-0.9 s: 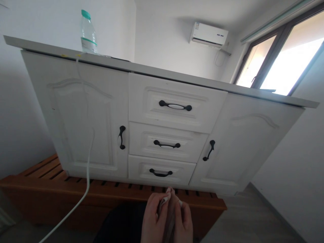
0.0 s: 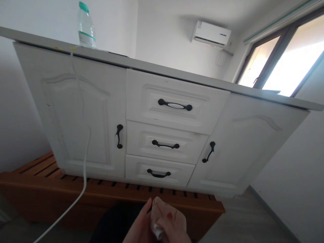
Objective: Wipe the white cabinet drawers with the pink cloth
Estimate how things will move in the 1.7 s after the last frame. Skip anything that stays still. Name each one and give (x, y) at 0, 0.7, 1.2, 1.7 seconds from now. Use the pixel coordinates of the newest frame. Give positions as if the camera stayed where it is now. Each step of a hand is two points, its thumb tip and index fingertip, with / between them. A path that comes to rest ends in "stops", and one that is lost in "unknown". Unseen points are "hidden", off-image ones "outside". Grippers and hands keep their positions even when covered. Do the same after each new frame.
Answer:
pink patterned cloth: (162, 217) (156, 237) (158, 216) (160, 209)
left hand: (154, 203)/(164, 213) (154, 214)/(161, 215) (151, 204)/(150, 193) (150, 203)/(151, 197)
right hand: (166, 221)/(163, 215) (163, 223)/(153, 219) outside/(173, 205) (178, 216)/(185, 207)

